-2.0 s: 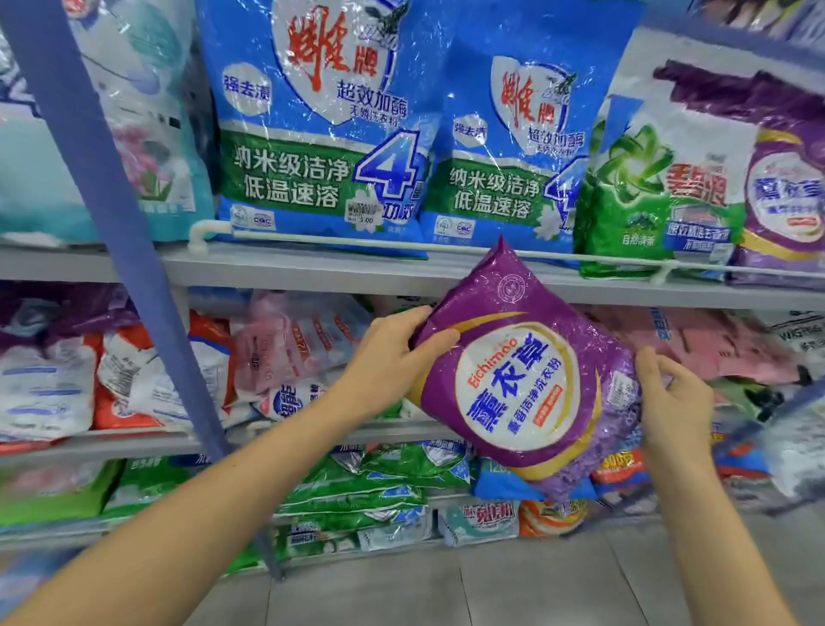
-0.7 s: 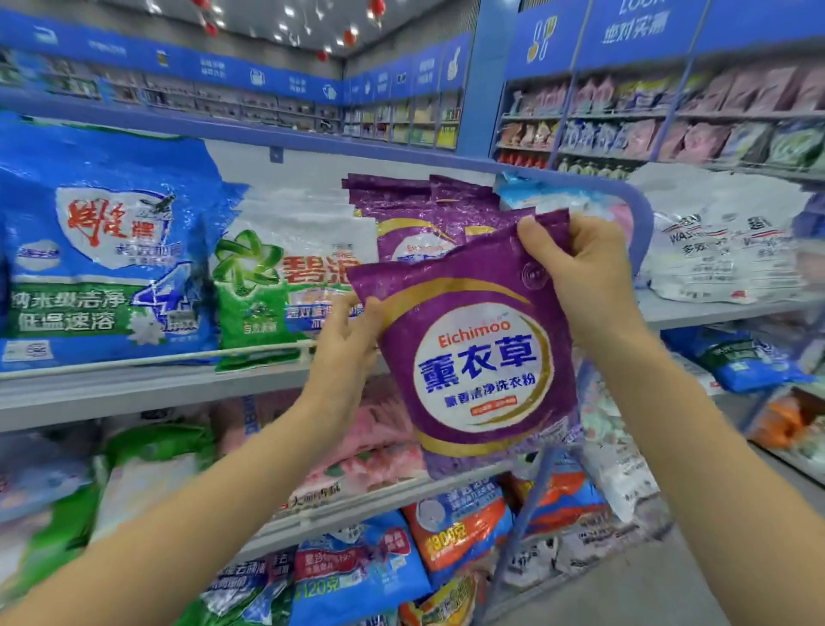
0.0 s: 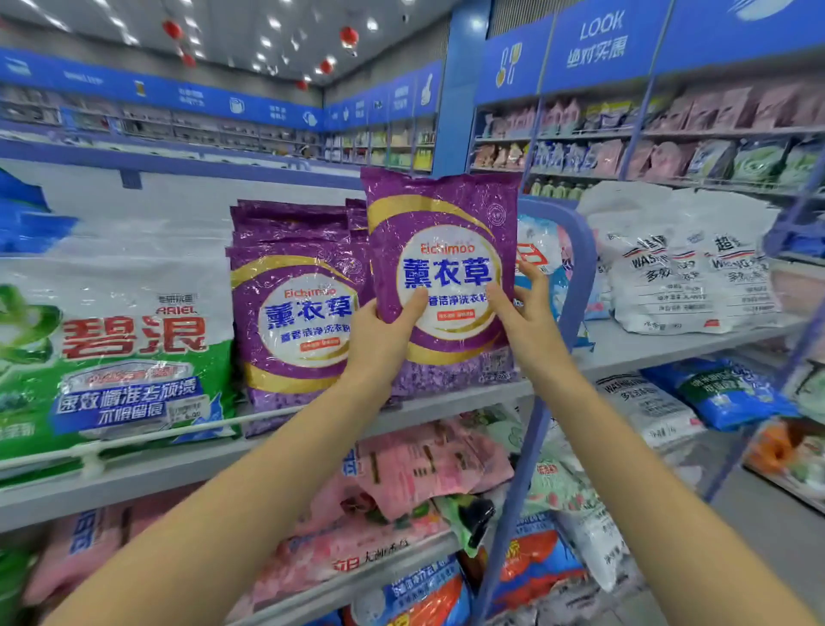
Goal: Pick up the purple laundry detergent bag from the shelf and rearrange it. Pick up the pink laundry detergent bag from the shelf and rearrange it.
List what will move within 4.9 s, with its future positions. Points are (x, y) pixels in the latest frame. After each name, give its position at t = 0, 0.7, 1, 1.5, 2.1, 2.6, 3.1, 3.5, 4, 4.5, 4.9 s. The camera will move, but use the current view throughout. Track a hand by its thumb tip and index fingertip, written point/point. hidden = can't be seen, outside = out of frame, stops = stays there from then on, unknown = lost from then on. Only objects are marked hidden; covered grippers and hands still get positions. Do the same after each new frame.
purple Eichimoo detergent bag: (445, 284) (443, 294) (427, 292) (422, 307) (428, 305) (435, 304) stops
left hand: (423, 289)/(412, 291) (433, 298)/(388, 264) (424, 292)/(387, 255) (414, 318)/(376, 286) (448, 354)/(416, 305) (301, 454)/(263, 421) unknown
right hand: (490, 279)/(513, 258) (461, 317)/(491, 283) (437, 313)/(470, 274) (467, 328)/(491, 292) (443, 372)/(456, 320) (426, 402)/(415, 401) outside unknown

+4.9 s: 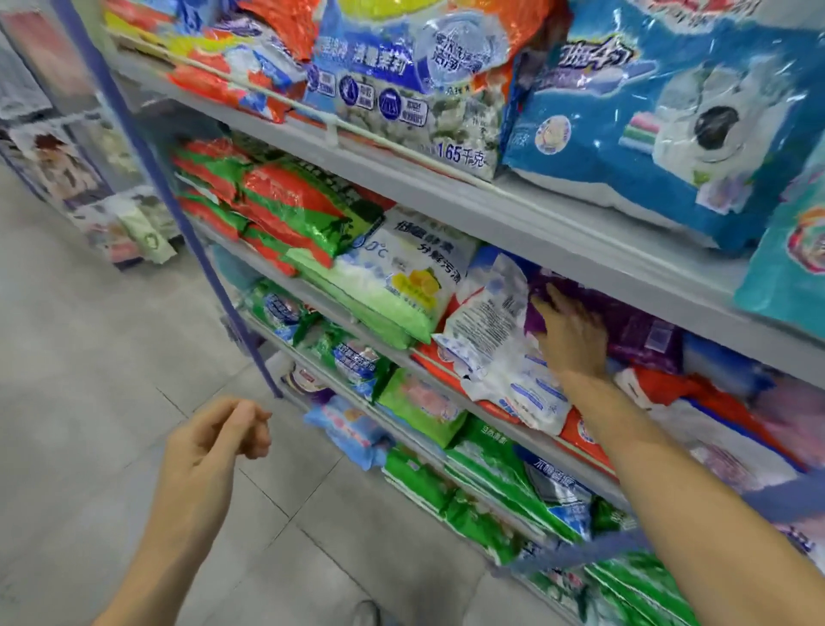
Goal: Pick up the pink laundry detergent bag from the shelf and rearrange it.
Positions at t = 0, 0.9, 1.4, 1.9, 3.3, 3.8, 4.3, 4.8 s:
purple Eichimoo detergent bag: (615, 325) (624, 404) outside hidden hidden hidden hidden hidden
left hand: (247, 400)/(270, 424) (573, 439)/(561, 385) outside unknown
right hand: (533, 334)/(537, 290) outside/(785, 349) unknown

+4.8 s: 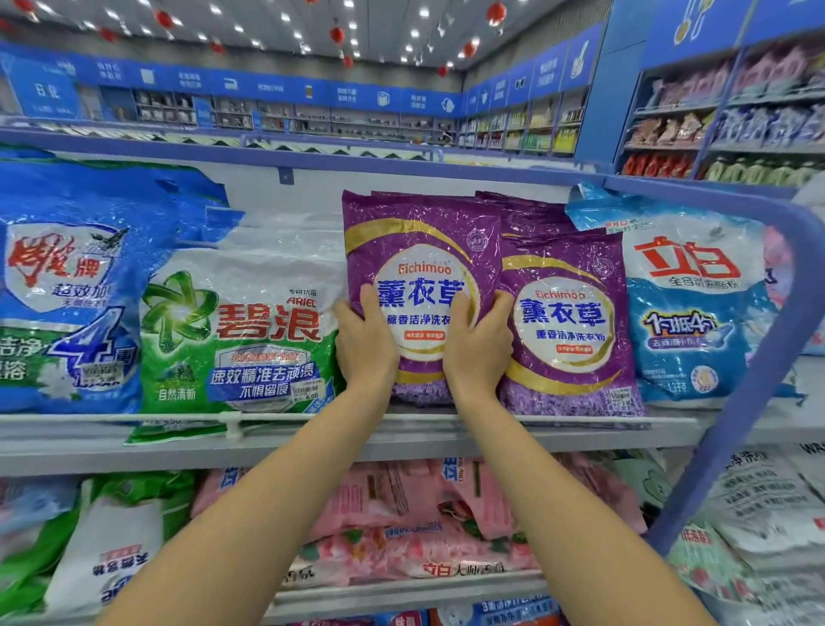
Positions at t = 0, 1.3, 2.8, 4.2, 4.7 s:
purple Eichimoo detergent bag: (423, 297) (424, 316) hidden hidden hidden
pink and blue OMO detergent bag: (33, 507) (33, 507) (33, 507) (43, 482) (19, 596)
left hand: (361, 284)/(360, 287) (421, 349)/(403, 286) outside outside outside
right hand: (466, 289)/(481, 298) (443, 345)/(464, 290) (133, 588)/(100, 611) outside (11, 505)/outside

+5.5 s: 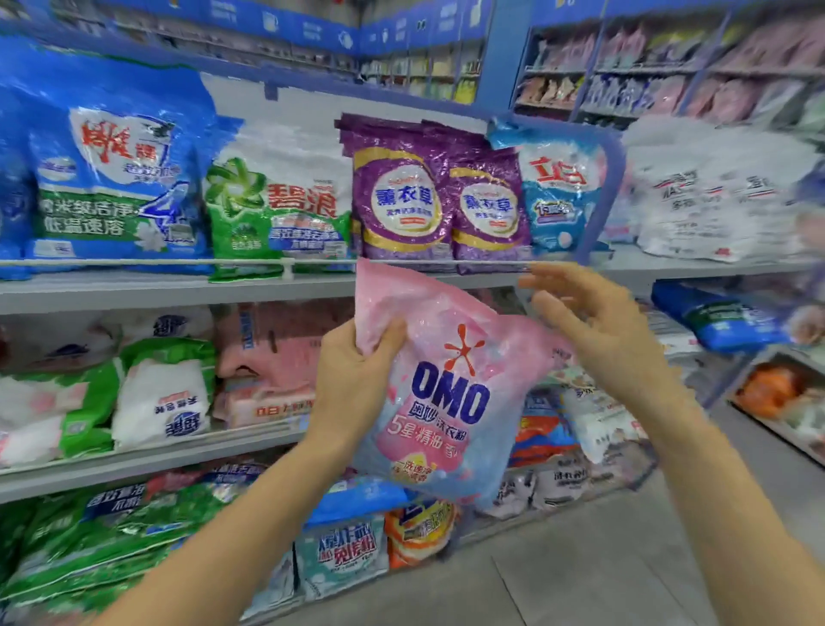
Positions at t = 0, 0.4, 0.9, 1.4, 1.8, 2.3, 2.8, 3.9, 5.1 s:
pink and blue OMO detergent bag: (445, 387) (684, 393) (781, 276) (758, 234) (698, 201) (668, 189) (629, 210) stops
left hand: (399, 319)/(401, 351) (618, 329)/(606, 336) (695, 332)/(688, 300) (707, 265)/(689, 259) (671, 226)/(650, 221) (654, 206)/(623, 202) (609, 204)/(598, 209) (615, 214)/(597, 183) (623, 233)/(605, 208)
right hand: (534, 290)/(517, 270) (646, 294)/(663, 321) (772, 217)/(776, 229) (761, 172)/(761, 179) (740, 164)/(733, 170) (703, 137)/(712, 146) (655, 163)/(652, 171) (643, 218)/(643, 198) (653, 233)/(640, 210)

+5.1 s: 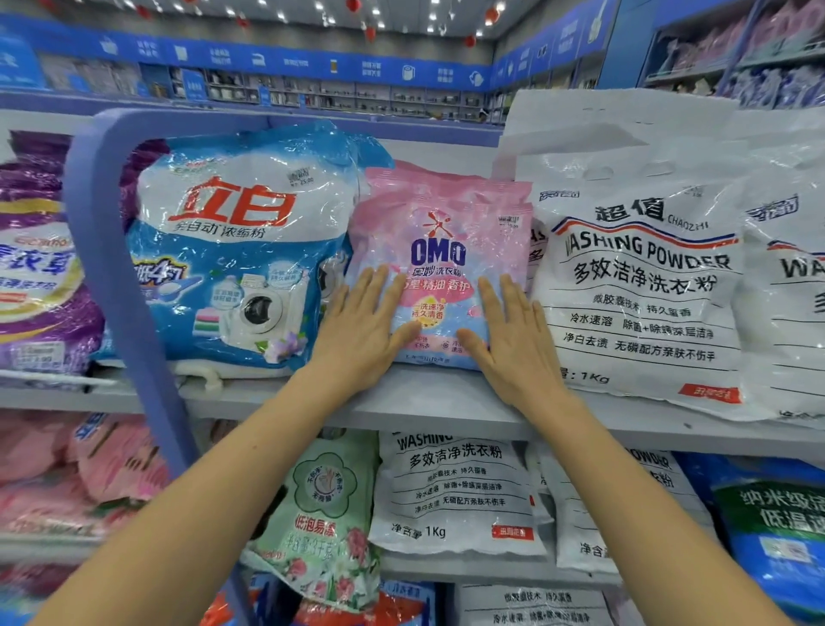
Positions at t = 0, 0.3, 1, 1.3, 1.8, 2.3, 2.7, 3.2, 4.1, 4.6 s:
pink and blue OMO detergent bag: (438, 271) (437, 269) (278, 290) hidden hidden hidden hidden hidden hidden hidden
pink floral soap powder bag: (122, 454) (122, 454) (122, 454) (122, 454) (178, 453) (160, 437) (51, 458) outside (104, 536) (139, 488)
left hand: (415, 319)/(398, 268) (407, 355)/(395, 291) outside outside outside outside outside outside unknown
right hand: (460, 328)/(482, 275) (460, 323)/(488, 272) (143, 542)/(125, 539) (51, 555)/(97, 509) (157, 532)/(160, 465) (150, 451)/(168, 438) (34, 467)/(49, 432) outside (137, 436)/(165, 450) (154, 441)/(199, 436)

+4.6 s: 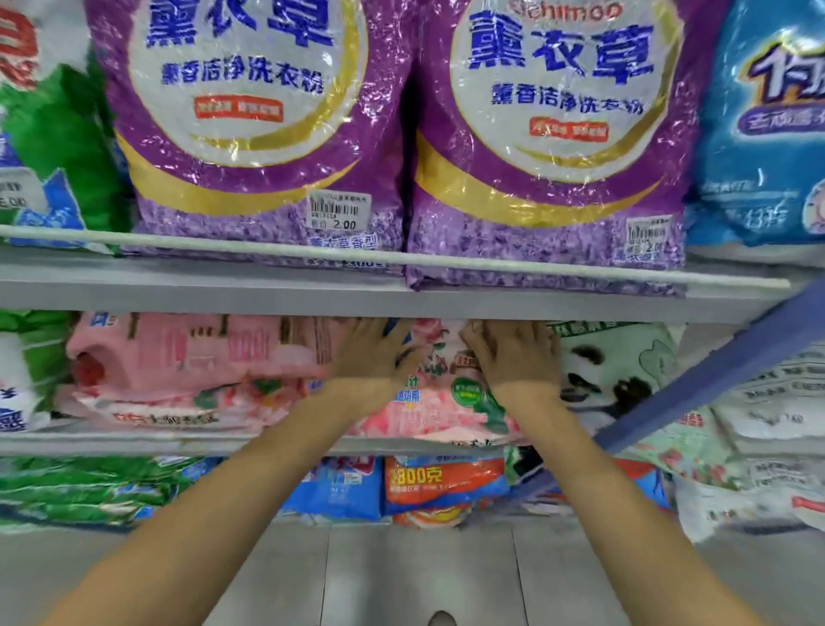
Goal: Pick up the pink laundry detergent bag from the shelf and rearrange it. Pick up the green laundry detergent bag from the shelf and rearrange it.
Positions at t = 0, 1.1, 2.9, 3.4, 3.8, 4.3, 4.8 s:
pink floral soap powder bag: (438, 381) (441, 368) (475, 356) stops
pink floral soap powder bag: (200, 351) (200, 351) (157, 346) outside outside outside (168, 578)
left hand: (422, 342)/(413, 304) (275, 385)/(261, 307) (31, 453)/(31, 434) unknown
right hand: (469, 334)/(495, 326) (400, 305)/(426, 313) (142, 371)/(154, 338) outside outside/(3, 385) (338, 463)/(340, 451) (209, 562)/(266, 478)

